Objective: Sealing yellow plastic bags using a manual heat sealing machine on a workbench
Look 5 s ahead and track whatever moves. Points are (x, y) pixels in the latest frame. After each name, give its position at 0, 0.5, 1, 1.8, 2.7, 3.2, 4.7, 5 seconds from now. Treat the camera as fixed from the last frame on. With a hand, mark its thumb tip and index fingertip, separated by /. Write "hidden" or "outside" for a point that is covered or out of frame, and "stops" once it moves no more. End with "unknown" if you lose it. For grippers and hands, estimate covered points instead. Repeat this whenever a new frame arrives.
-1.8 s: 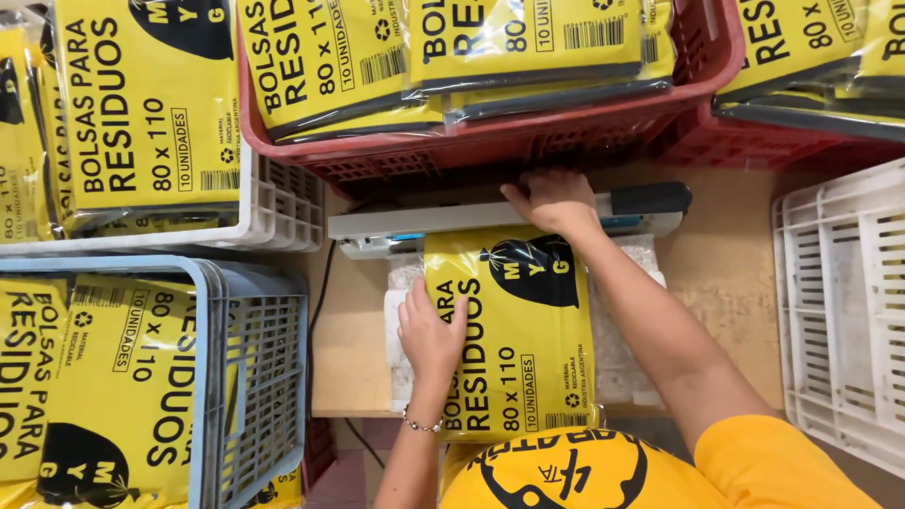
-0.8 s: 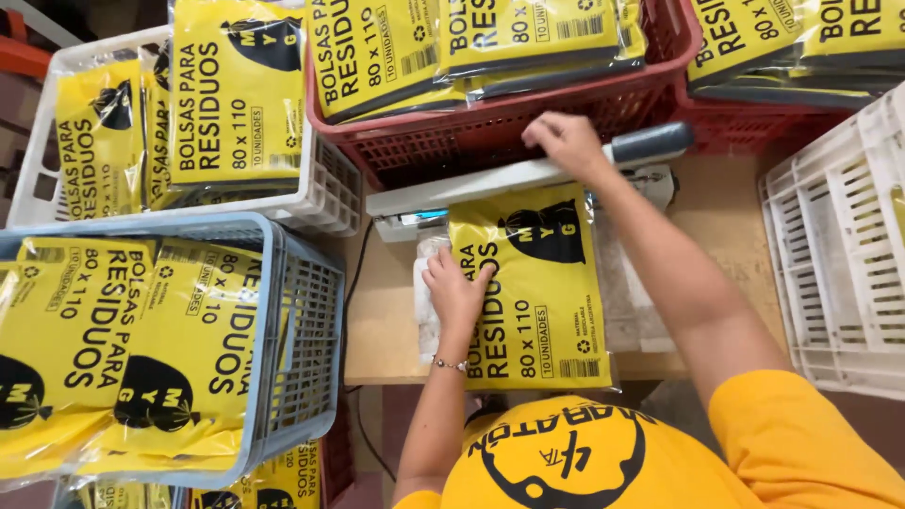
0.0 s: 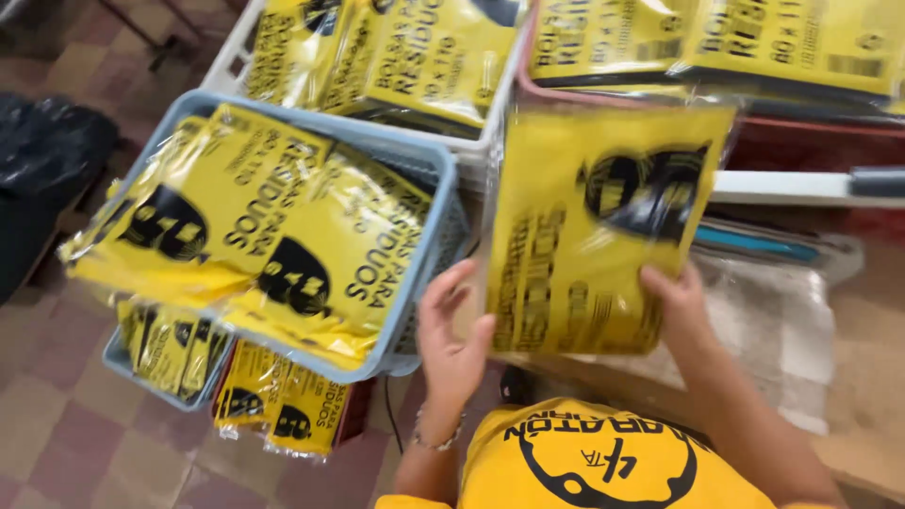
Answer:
yellow pack of waste bags: (601, 229) (441, 44) stops
yellow pack of waste bags: (339, 254) (339, 254) (356, 248) (558, 263) (648, 325) (640, 316) (629, 323) (601, 315)
white heat sealer lever with dark grip: (749, 184) (749, 184) (749, 184) (749, 184) (749, 184) (749, 184) (689, 216) (698, 211)
left hand: (495, 314)/(458, 272) (319, 252)/(293, 240) (306, 259)/(284, 250) (491, 263)/(442, 212) (595, 235)/(593, 231) (585, 230)/(590, 224) (620, 266)/(588, 258) (602, 265)/(565, 253)
right hand: (641, 272)/(654, 251) (458, 28)/(477, 6) (429, 218)/(415, 194) (649, 278)/(668, 259) (752, 254)/(767, 256) (748, 241)/(751, 238) (704, 190)/(710, 198) (711, 185)/(714, 192)

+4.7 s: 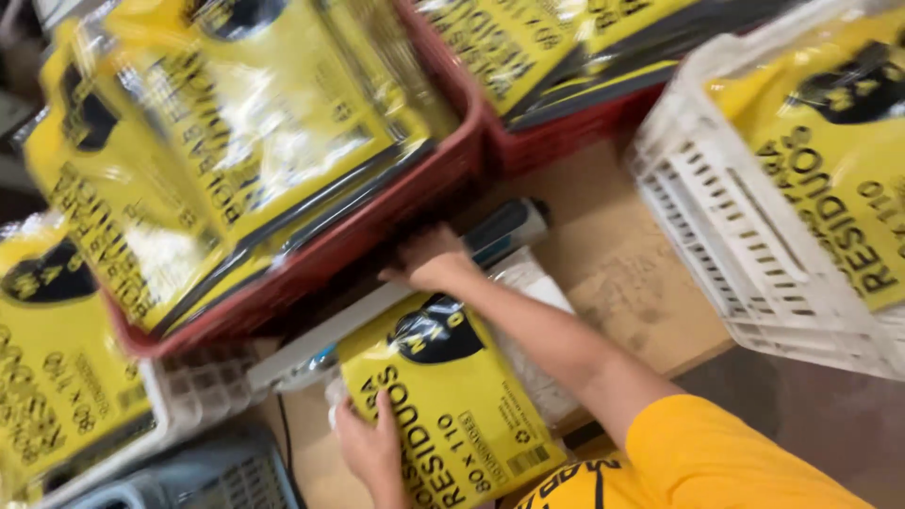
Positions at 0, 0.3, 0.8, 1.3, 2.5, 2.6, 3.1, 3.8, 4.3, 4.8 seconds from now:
yellow pack of waste bags: (445, 403) (425, 404) (435, 401) (456, 378) (311, 361) (176, 371) (40, 368) stops
yellow pack of waste bags: outside outside outside outside outside outside outside outside (364, 481) (468, 405)
white heat sealer lever with dark grip: (396, 294) (395, 290) (400, 288) (393, 288) (375, 277) stops
left hand: (381, 391)/(359, 399) (378, 387)/(347, 399) (389, 389)/(345, 389) (394, 388)/(352, 399) outside outside outside outside outside/(226, 487) (345, 362)/(362, 369)
right hand: (380, 274)/(404, 256) (378, 271)/(400, 252) (377, 272)/(399, 252) (372, 277)/(408, 257) (331, 426)/(330, 397) (150, 475)/(145, 445) (50, 498)/(45, 476) outside (413, 449)/(410, 448) (467, 305)/(466, 300)

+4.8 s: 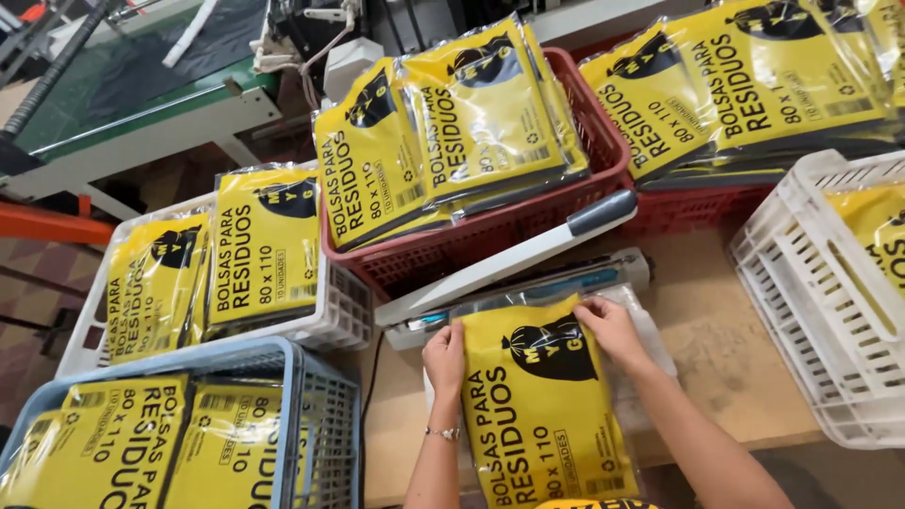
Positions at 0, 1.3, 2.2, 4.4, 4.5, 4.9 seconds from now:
yellow pack of waste bags: (544, 403) (544, 387) (543, 392) hidden (526, 361) (548, 397)
white heat sealer lever with dark grip: (509, 262) (509, 262) (510, 263) (512, 289) (514, 291) (514, 284)
left hand: (456, 327)/(465, 341) (450, 326)/(445, 325) (451, 329)/(444, 330) unknown
right hand: (572, 310)/(571, 307) (574, 283)/(574, 279) (517, 265)/(524, 264) (508, 270)/(542, 280) (510, 271)/(545, 284) (507, 268)/(528, 268)

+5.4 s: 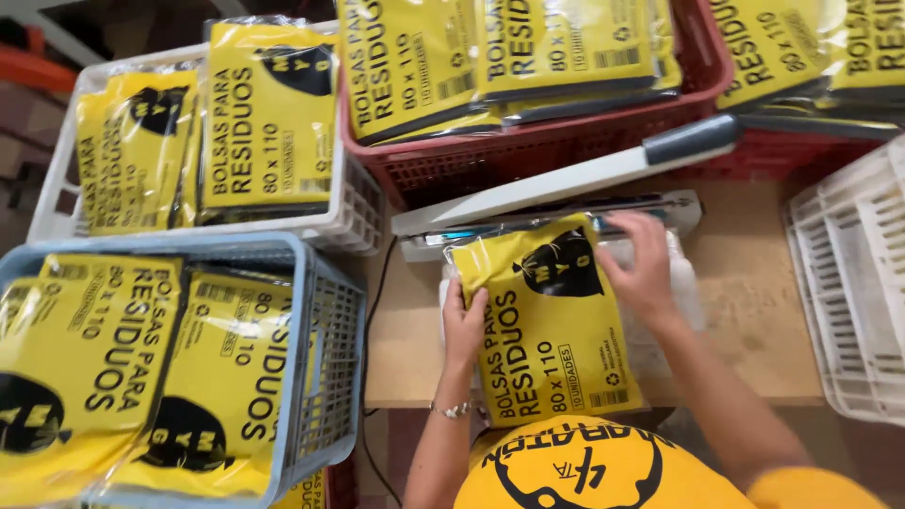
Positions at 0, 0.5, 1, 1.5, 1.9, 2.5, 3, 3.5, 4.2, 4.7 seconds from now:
yellow pack of waste bags: (544, 322) (493, 317) (460, 282) (291, 194) (152, 121) stops
yellow pack of waste bags: (82, 361) (82, 361) (82, 361) (82, 361) (107, 351) (113, 351) (98, 350) (189, 422) (538, 328) (540, 325)
left hand: (487, 291)/(481, 278) (355, 325)/(359, 323) (223, 413)/(221, 422) (108, 426)/(86, 427) (1, 396)/outside (29, 401)/(1, 417) outside (170, 479)/(182, 490) (458, 289)/(455, 280) (469, 252)/(470, 257)
right hand: (594, 250)/(605, 222) (517, 332)/(515, 316) (448, 301)/(450, 288) unknown

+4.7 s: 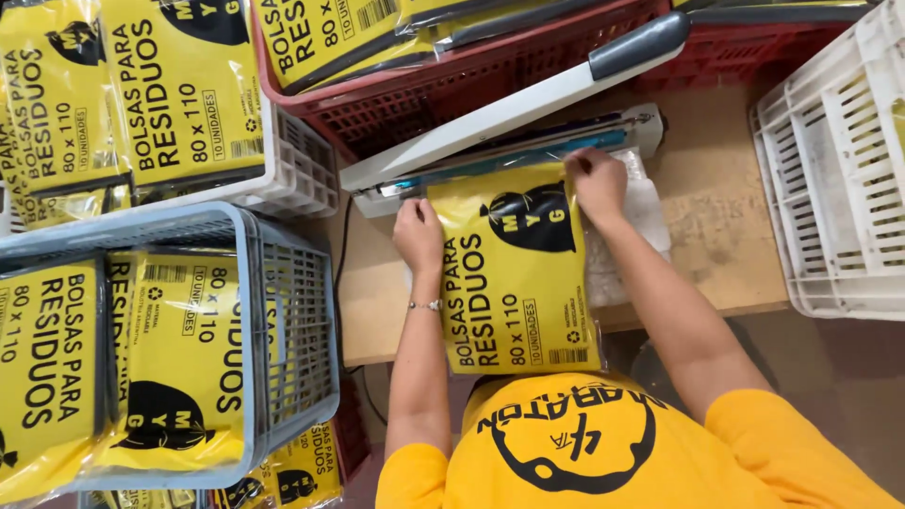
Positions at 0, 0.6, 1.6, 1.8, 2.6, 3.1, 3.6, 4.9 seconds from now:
yellow pack of waste bags: (512, 269) (513, 259) (513, 269) (514, 268) (510, 270) (517, 264) (513, 262) (43, 125)
white heat sealer lever with dark grip: (516, 109) (516, 109) (493, 146) (494, 148) (498, 148) (498, 148) (502, 117) (502, 117)
left hand: (428, 204)/(429, 209) (422, 191)/(420, 201) (426, 193)/(422, 204) (449, 213)/(430, 214) (462, 227)/(429, 220) (467, 231)/(426, 218) (451, 261)/(441, 244) (72, 416)/(59, 407)
right hand: (563, 160)/(564, 157) (560, 136)/(571, 135) (473, 127)/(505, 127) (475, 129)/(503, 127) (478, 132)/(504, 128) (483, 125)/(502, 124) (532, 204)/(538, 166) (270, 220)/(259, 215)

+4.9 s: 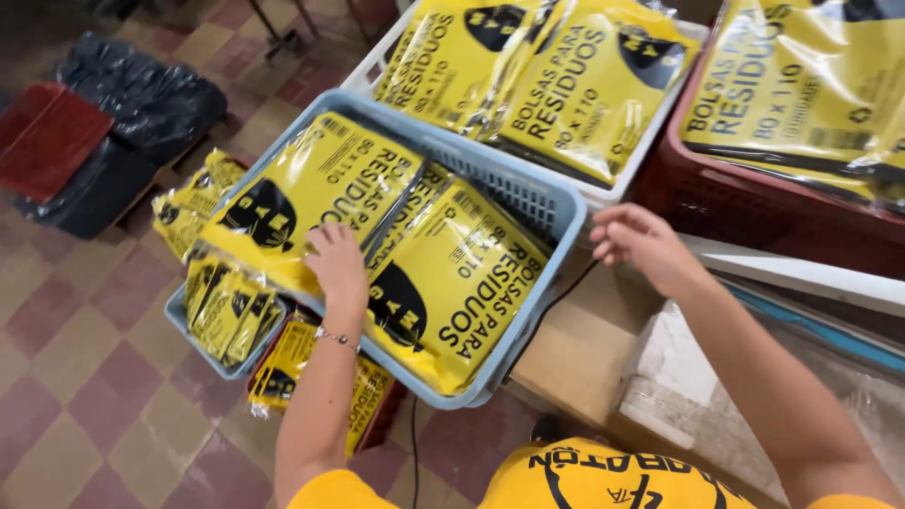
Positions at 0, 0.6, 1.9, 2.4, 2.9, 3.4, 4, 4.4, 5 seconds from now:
yellow pack of waste bags: (311, 191) (312, 200) (746, 420) (709, 404) (719, 400) (706, 403) (722, 412) (724, 413) (735, 411)
white heat sealer lever with dark grip: (806, 279) (806, 279) (806, 279) (806, 279) (806, 279) (820, 284) (780, 299) (773, 305) (773, 305)
left hand: (340, 250)/(335, 237) (303, 197)/(305, 199) (788, 355)/(764, 339) (694, 291)/(685, 293) (687, 285)/(672, 288) (690, 284)/(677, 289) (715, 304)/(688, 309) (723, 324)/(690, 314) (734, 354)/(696, 310)
right hand: (609, 226)/(599, 216) (657, 311)/(642, 310) (823, 453)/(839, 433) (860, 354)/(858, 359) (892, 351)/(903, 353) (857, 267)/(877, 279) (827, 280)/(833, 297) (817, 283)/(829, 295) (816, 283)/(826, 297)

